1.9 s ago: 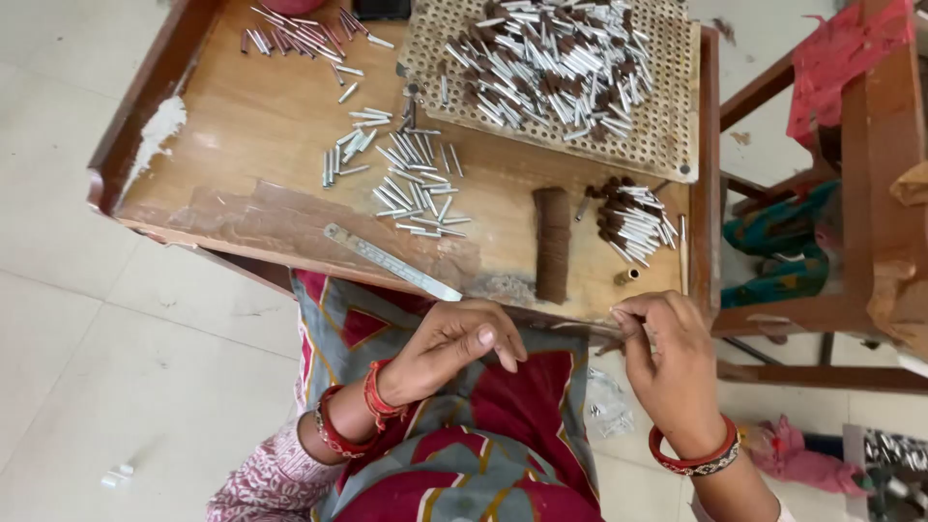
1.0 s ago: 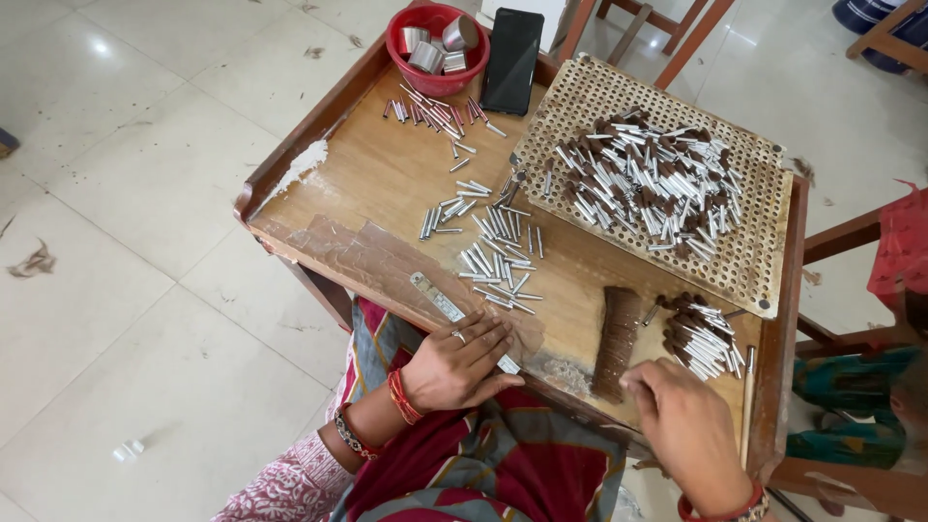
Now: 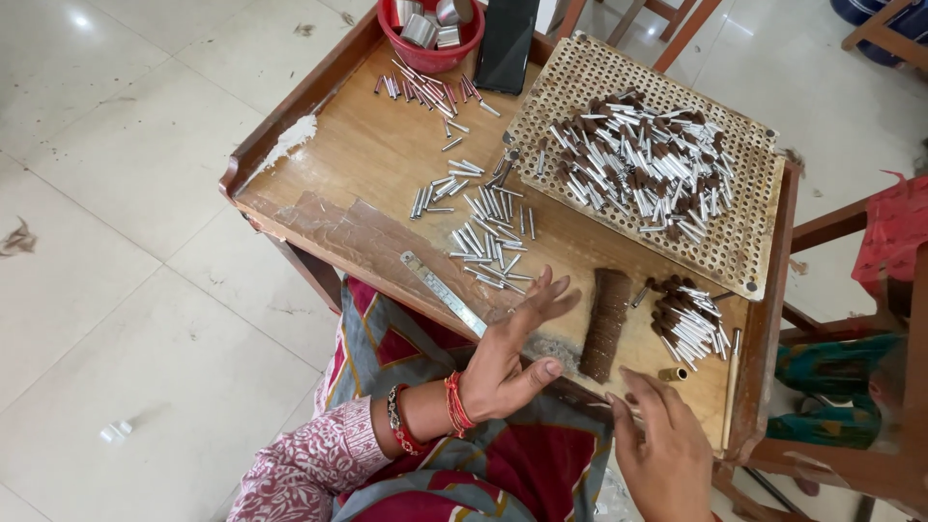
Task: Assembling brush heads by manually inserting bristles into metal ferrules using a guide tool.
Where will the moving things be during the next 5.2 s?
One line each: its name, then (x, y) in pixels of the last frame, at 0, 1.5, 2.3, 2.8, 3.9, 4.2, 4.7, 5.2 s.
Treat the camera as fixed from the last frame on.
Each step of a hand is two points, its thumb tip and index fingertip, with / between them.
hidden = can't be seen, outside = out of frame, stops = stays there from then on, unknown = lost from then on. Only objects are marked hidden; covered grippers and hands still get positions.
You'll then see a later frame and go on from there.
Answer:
small tuft of brown bristles: hidden hidden (603, 383) (605, 386) (598, 384) (590, 397) (610, 425) (629, 438)
left hand: (560, 366)/(557, 281) (602, 358)/(589, 297) (602, 367)/(646, 289) (603, 379)/(651, 301) (583, 350)/(587, 313) (583, 407)/(584, 385) (596, 419)/(589, 414) (618, 435)/(614, 442)
right hand: (617, 403)/(620, 376) (623, 408)/(654, 359) (606, 400)/(606, 386) (610, 400)/(610, 390) (603, 409)/(600, 387) (598, 419)/(601, 403) (602, 434)/(620, 405) (634, 445)/(641, 431)

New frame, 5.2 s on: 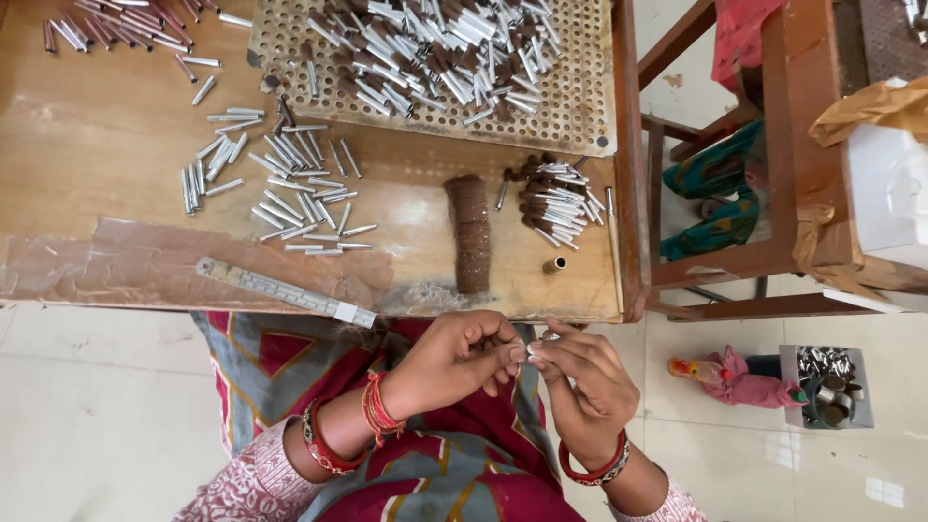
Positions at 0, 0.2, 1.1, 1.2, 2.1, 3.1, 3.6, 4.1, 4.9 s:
steel ruler: (286, 291) (286, 291) (286, 291) (286, 291) (286, 291) (270, 354) (274, 279) (279, 282) (291, 286)
brass guide tube: (554, 265) (554, 265) (485, 332) (481, 330) (468, 354) (459, 308) (450, 314) (461, 324) (452, 314)
small tuft of brown bristles: (528, 352) (570, 334) (503, 332) (499, 330) (484, 352) hidden hidden hidden hidden
left hand: (518, 351)/(517, 359) (543, 310)/(531, 293) (477, 345)/(479, 326) (474, 343)/(475, 325) (464, 368)/(454, 331) (285, 376)/(295, 346) (314, 308)/(322, 266) (426, 442)/(426, 426) (348, 329)/(334, 283)
right hand: (533, 358)/(534, 346) (583, 341)/(587, 335) (512, 338)/(513, 328) (508, 341)/(510, 328) (482, 366)/(493, 312) (452, 315)/(455, 298) (449, 320)/(454, 304) (457, 324)/(464, 305) (446, 319)/(452, 303)

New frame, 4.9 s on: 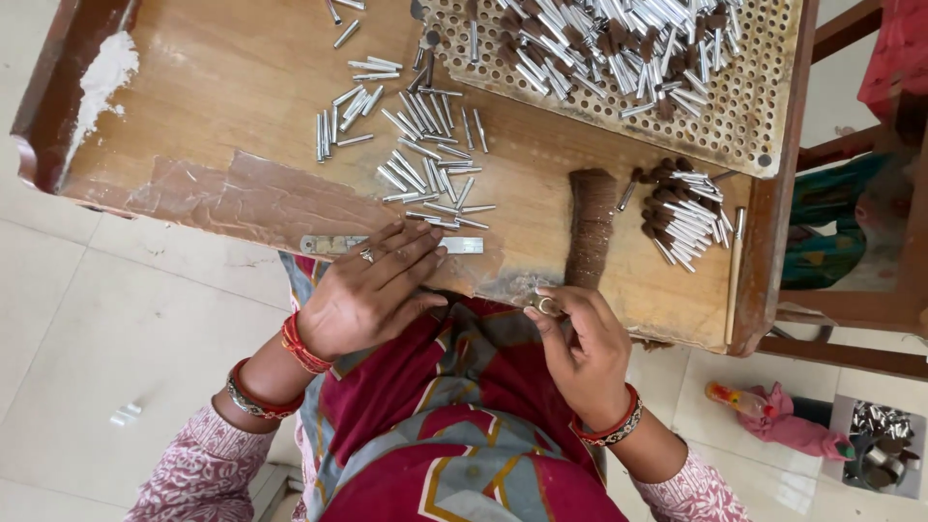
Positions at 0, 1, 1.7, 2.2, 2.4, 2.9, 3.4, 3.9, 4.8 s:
brass guide tube: (545, 304) (546, 303) (534, 304) (537, 295) (538, 296) (527, 295) stops
small tuft of brown bristles: hidden hidden hidden hidden hidden (535, 289) (557, 318) (548, 339) (565, 359)
left hand: (441, 299)/(439, 251) (398, 290)/(422, 263) (522, 328)/(510, 291) (523, 312)/(522, 294) (517, 312)/(522, 292) (518, 318)/(522, 300) (529, 351)/(521, 325) (520, 332)/(549, 361) (539, 358)/(545, 359)
right hand: (534, 307)/(545, 293) (541, 306)/(550, 287) (541, 309)/(543, 296) (534, 322)/(543, 292) (539, 308)/(546, 285) (542, 301)/(543, 292) (581, 329)/(577, 317) (572, 353)/(568, 341) (594, 364)/(587, 351)

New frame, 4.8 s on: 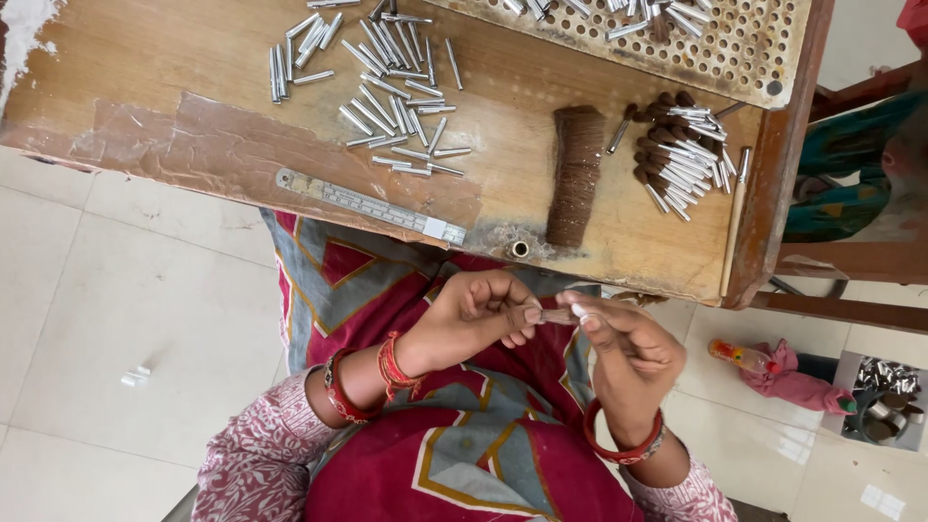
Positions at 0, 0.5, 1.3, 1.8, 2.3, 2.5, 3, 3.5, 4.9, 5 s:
small tuft of brown bristles: (557, 315) (550, 334) (552, 325) (556, 319) (558, 330) (554, 332) (543, 332) (545, 320) hidden hidden
silver metal ferrule: hidden hidden hidden (516, 299) (544, 323) (540, 325) (536, 329) (533, 313) (540, 321) (543, 320)
left hand: (530, 315)/(537, 316) (534, 330)/(529, 329) (416, 191)/(405, 185) (511, 301)/(522, 291) (526, 311)/(526, 301) (525, 313)/(526, 303) (521, 315)/(523, 308) (512, 305)/(507, 295) (516, 316)/(515, 301) (516, 314)/(513, 299)
right hand: (588, 320)/(580, 306) (545, 345)/(552, 313) (571, 335)/(567, 320) (568, 326)/(568, 313) (570, 332)/(575, 322) (569, 334)/(572, 322) (554, 334)/(560, 322) (553, 329)/(550, 308) (558, 338)/(558, 318) (554, 338)/(559, 312)

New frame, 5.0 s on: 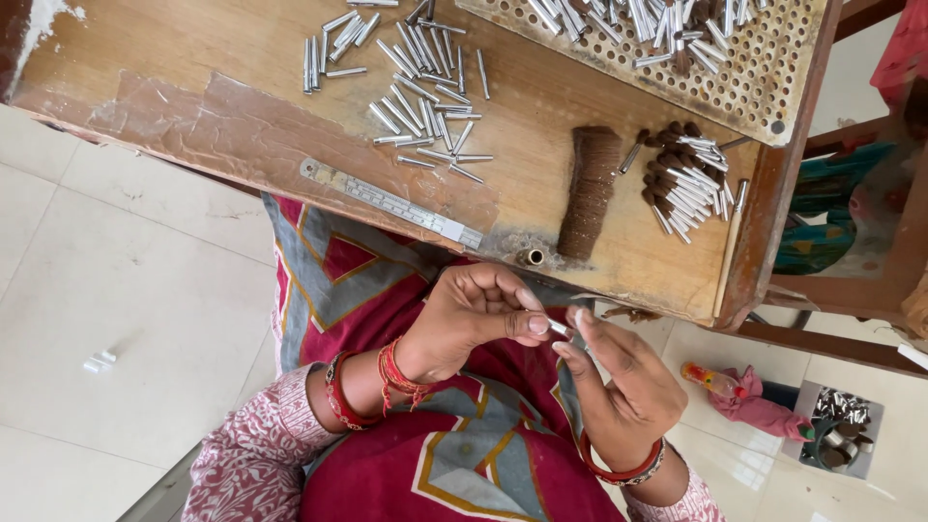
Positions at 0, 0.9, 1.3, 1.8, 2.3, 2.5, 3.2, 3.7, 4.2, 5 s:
silver metal ferrule: (557, 326) (543, 320) (519, 274) (504, 257) (514, 250) (516, 257) (535, 272) (550, 290) (555, 309) (560, 320)
metal-tipped wooden rod: (731, 248) (731, 248) (731, 248) (733, 246) (615, 335) (586, 332) (584, 330) (673, 249) stops
left hand: (530, 319)/(527, 304) (522, 314)/(523, 300) (509, 273)/(517, 264) (498, 267)/(510, 253) (508, 257)/(511, 242) (510, 264)/(509, 250) (528, 279)/(530, 265) (542, 309)/(547, 290) (548, 326)/(543, 313) (548, 335)/(554, 319)
right hand: (567, 345)/(576, 319) (553, 332)/(570, 308) (696, 263)/(718, 249) (734, 237)/(742, 233) (613, 333)/(608, 304) (584, 341)/(569, 307) (586, 341)/(573, 306) (622, 276)/(633, 268) (562, 312)/(569, 304) (571, 317)/(579, 315)

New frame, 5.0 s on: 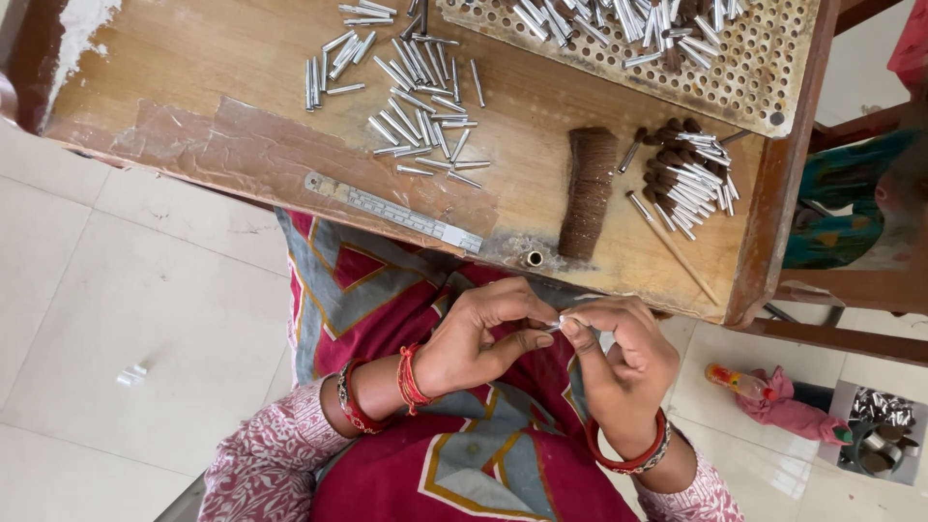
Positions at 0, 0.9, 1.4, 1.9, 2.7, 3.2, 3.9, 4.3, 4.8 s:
steel ruler: (393, 212) (390, 215) (403, 226) stops
small tuft of brown bristles: hidden hidden (485, 280) (479, 278) (513, 318) hidden hidden (481, 278) (476, 274)
silver metal ferrule: (557, 325) (527, 308) (497, 290) (491, 288) (525, 315) (530, 327) (500, 316) (494, 288) (486, 281)
left hand: (546, 340)/(551, 324) (444, 278)/(442, 241) (438, 290)/(448, 247) (434, 286)/(451, 250) (512, 338)/(518, 320) (522, 347)/(523, 333) (494, 326)/(499, 313) (442, 247)/(444, 230) (442, 253)/(444, 232)
right hand: (568, 322)/(575, 319) (527, 328)/(531, 305) (508, 304)/(506, 287) (505, 303)/(499, 284) (545, 320)/(541, 301) (540, 323)/(539, 317) (502, 338)/(511, 317) (506, 303)/(503, 287) (503, 293)/(497, 278)

